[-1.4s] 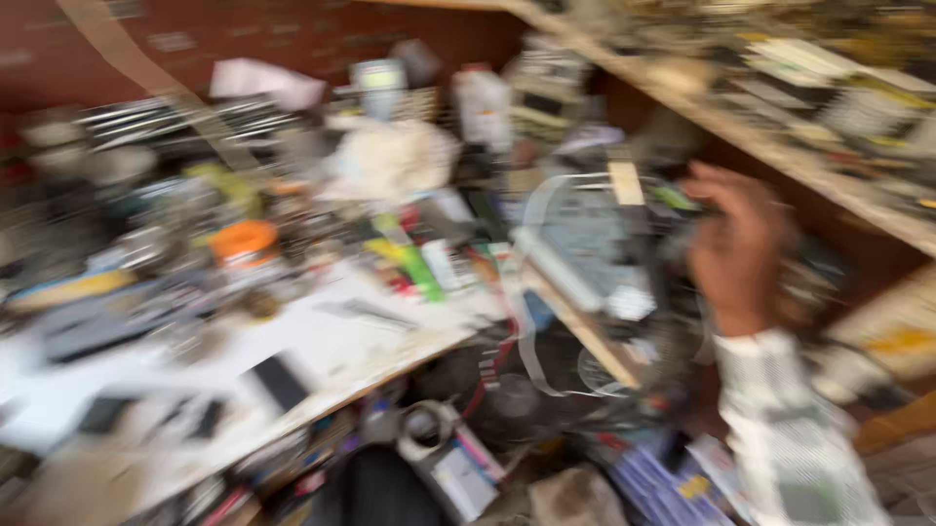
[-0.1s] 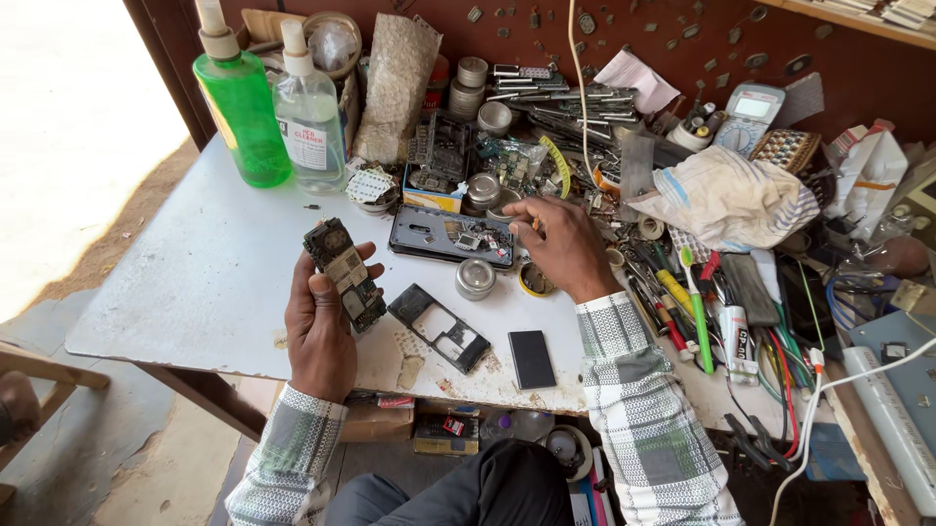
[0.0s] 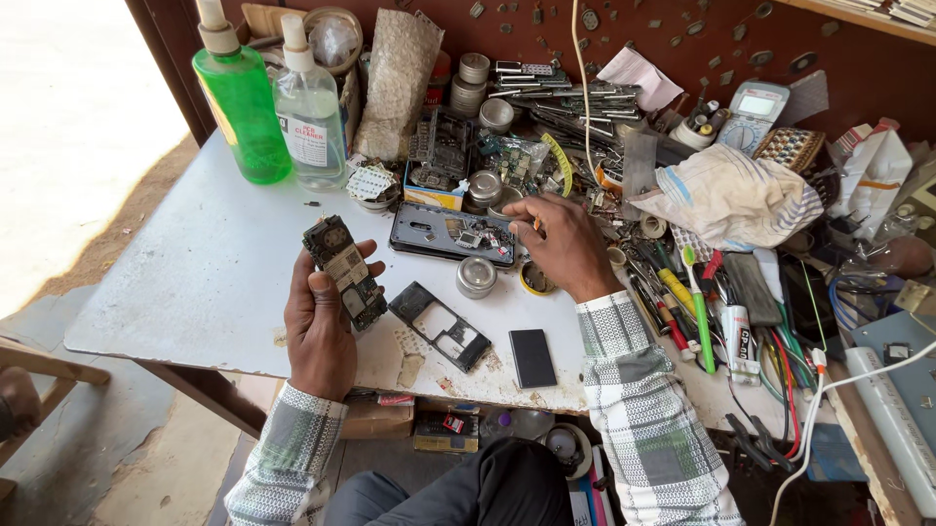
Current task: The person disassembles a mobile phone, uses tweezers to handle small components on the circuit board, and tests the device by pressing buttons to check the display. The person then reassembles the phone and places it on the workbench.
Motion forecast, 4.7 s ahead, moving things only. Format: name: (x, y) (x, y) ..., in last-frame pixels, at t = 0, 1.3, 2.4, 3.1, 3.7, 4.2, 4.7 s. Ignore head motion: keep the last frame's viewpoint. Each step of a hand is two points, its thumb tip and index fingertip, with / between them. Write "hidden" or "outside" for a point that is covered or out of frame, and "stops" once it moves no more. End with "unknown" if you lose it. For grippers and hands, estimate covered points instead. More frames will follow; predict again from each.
phone circuit board with screen: (345, 272) (340, 267) (324, 257) stops
left hand: (319, 275)/(334, 234) (314, 270)/(327, 228) (297, 259)/(312, 215) stops
right hand: (511, 228)/(511, 214) (450, 233)/(449, 224) (431, 217)/(438, 218) (494, 248)/(507, 244) (489, 245)/(499, 247) (492, 236)/(504, 232) (493, 235)/(506, 234)

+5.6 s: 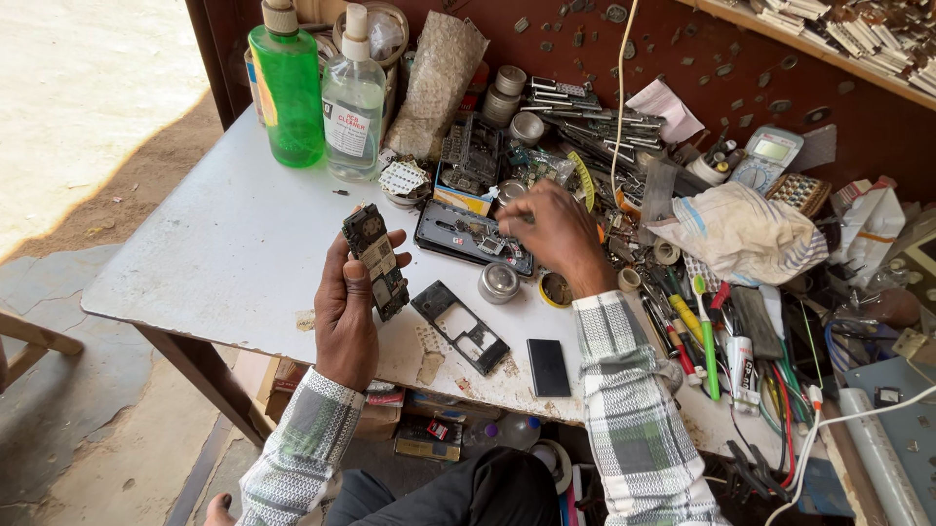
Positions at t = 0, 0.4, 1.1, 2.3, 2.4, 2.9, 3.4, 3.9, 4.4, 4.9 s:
left hand: (353, 260)/(369, 220) (355, 259)/(371, 222) (355, 263)/(369, 221) (357, 259)/(373, 222) (359, 259)/(373, 222) (357, 259)/(371, 222) (354, 262)/(370, 225) (356, 256)/(370, 231) (377, 262)/(377, 224) (378, 261)/(374, 222)
right hand: (496, 229)/(504, 225) (490, 255)/(501, 241) (475, 229)/(488, 227) (497, 259)/(504, 253) (496, 257)/(504, 253) (497, 257)/(493, 242) (501, 255)/(506, 247) (434, 267)/(424, 258) (420, 285)/(417, 274) (410, 282)/(412, 274)

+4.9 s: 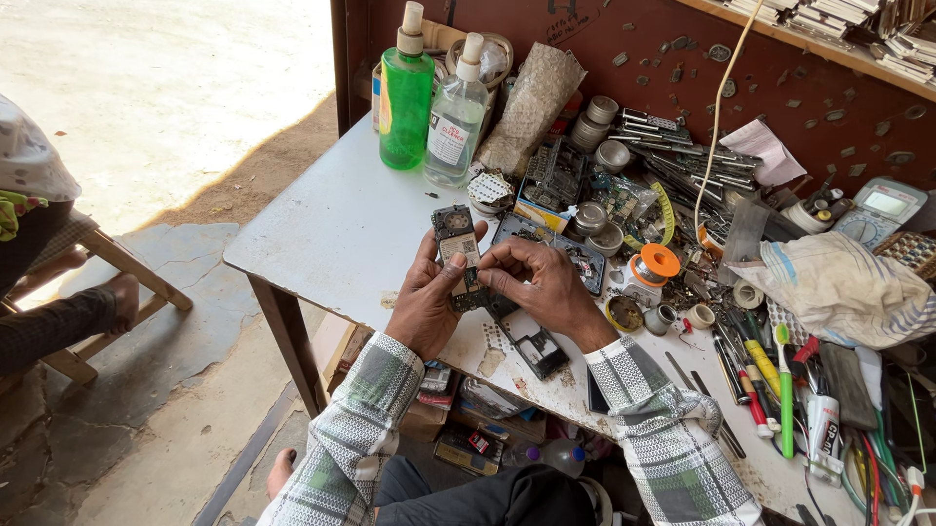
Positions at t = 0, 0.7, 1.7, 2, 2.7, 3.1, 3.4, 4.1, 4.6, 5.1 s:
phone circuit board with screen: (461, 259) (457, 259) (445, 252) (446, 253) (470, 254) (468, 256) (471, 258) (469, 272) (478, 284) (485, 292)
black plastic phone frame: (529, 338) (529, 338) (522, 330) (524, 326) (483, 267) (480, 266) (481, 268) (470, 273) (478, 284) (486, 291)
black phone battery: (595, 390) (595, 390) (595, 390) (595, 390) (595, 390) (595, 390) (595, 390) (595, 390) (612, 400) (561, 306)
left hand: (459, 253)/(458, 220) (453, 253)/(451, 218) (410, 243)/(425, 208) (418, 244)/(441, 215) (460, 264)/(477, 227) (458, 264)/(469, 227) (459, 265)/(486, 236) (449, 268)/(477, 253) (454, 274)/(489, 257) (462, 274)/(501, 266)
right hand: (482, 277)/(485, 271) (487, 283)/(479, 274) (516, 351)/(534, 302) (530, 346)/(542, 298) (477, 297)/(490, 231) (470, 301)/(484, 231) (476, 300)/(485, 237) (627, 326)/(632, 286) (629, 425)/(631, 402) (575, 314)/(566, 309)

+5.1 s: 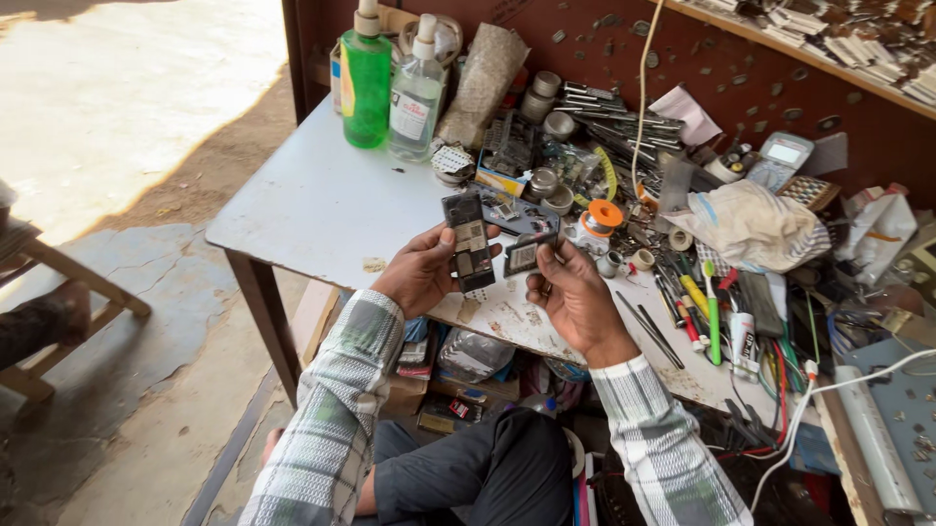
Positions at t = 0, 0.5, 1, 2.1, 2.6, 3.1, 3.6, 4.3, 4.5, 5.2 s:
phone circuit board with screen: (468, 241) (469, 246) (469, 244) (477, 238) (470, 236) (460, 228) (452, 221) stops
black phone battery: (529, 254) (490, 250) (473, 253) hidden hidden hidden hidden hidden hidden hidden
metal tweezers: (645, 327) (645, 327) (645, 327) (645, 327) (641, 317) (536, 248) (526, 260) stops
left hand: (447, 227)/(479, 219) (456, 227)/(481, 225) (451, 234)/(473, 227) (478, 262)/(442, 191) (478, 260)/(468, 235) (474, 248)/(470, 222) (469, 239)/(461, 213) stops
right hand: (544, 249)/(536, 246) (486, 259)/(485, 212) (476, 265)/(474, 220) (499, 288)/(538, 238) (661, 337)/(665, 316) (515, 249)/(523, 243) (496, 250)/(502, 248) stops

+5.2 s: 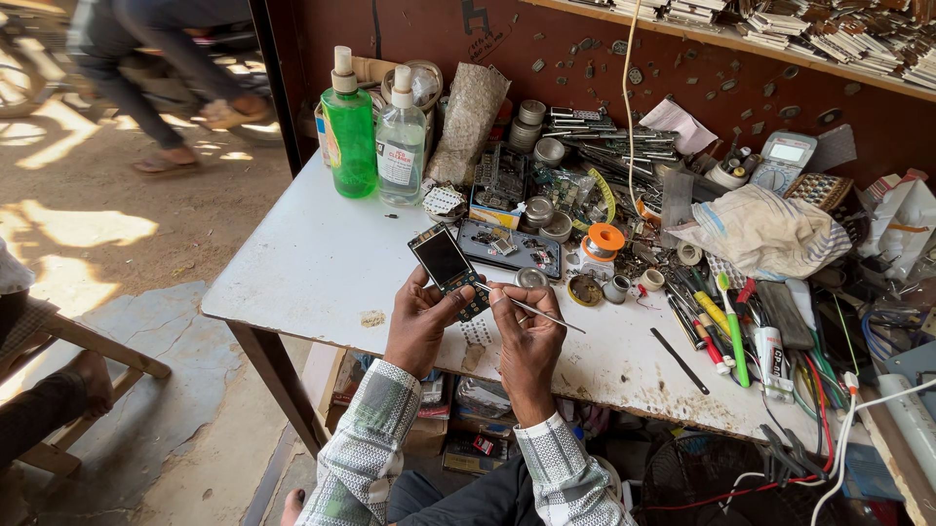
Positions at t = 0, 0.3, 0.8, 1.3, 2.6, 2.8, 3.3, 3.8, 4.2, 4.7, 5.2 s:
phone circuit board with screen: (450, 272) (449, 271) (448, 272) (448, 272) (468, 293) (470, 292) (469, 294) (465, 297) (469, 297) (476, 295) (477, 286)
metal tweezers: (532, 308) (531, 308) (530, 308) (529, 308) (690, 364) (666, 370) (681, 356) stops
small black clip: hidden hidden hidden hidden hidden hidden hidden (772, 491) (783, 479) (621, 409) (519, 321)
left hand: (471, 290)/(459, 258) (470, 291)/(459, 260) (469, 291)/(458, 259) (467, 291)/(458, 261) (478, 313)/(472, 276) (480, 316)/(465, 264) (479, 317)/(446, 252) (473, 324)/(450, 271) (477, 326)/(455, 270) (480, 317)/(456, 261) (482, 308)/(438, 242)
right hand: (498, 296)/(503, 292) (497, 296)/(503, 293) (496, 295)/(500, 292) (495, 296)/(500, 293) (682, 365)/(698, 362) (662, 373)/(672, 369) (701, 352)/(703, 346) (770, 521)/(712, 498) (820, 490)/(773, 481) (637, 445)/(617, 432) (533, 339)/(526, 319)

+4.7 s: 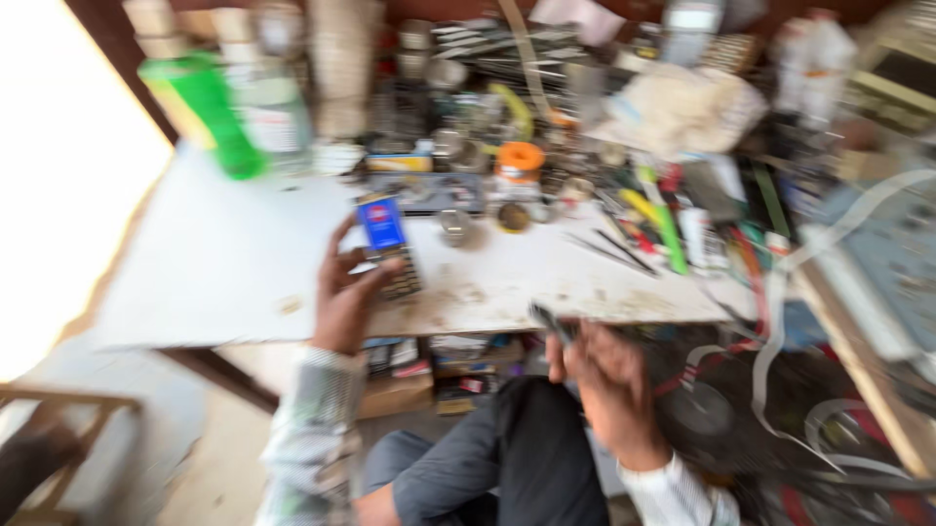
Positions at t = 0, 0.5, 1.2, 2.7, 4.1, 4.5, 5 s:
phone circuit board with screen: (388, 245) (388, 235) (388, 235) (411, 275) (486, 291) stops
small black clip: (551, 321) (441, 259) (439, 245) (449, 259) (513, 257) stops
left hand: (395, 267)/(359, 214) (391, 258)/(331, 199) (398, 259)/(336, 196) (356, 245)/(331, 210) (371, 234)/(357, 211) (354, 270)/(361, 210) (376, 221)/(369, 217)
right hand: (569, 352)/(553, 344) (450, 276)/(446, 257) (451, 251)/(452, 215) (427, 321)/(460, 267) (546, 275)/(559, 248) (570, 244)/(566, 238) (566, 244)/(569, 232)

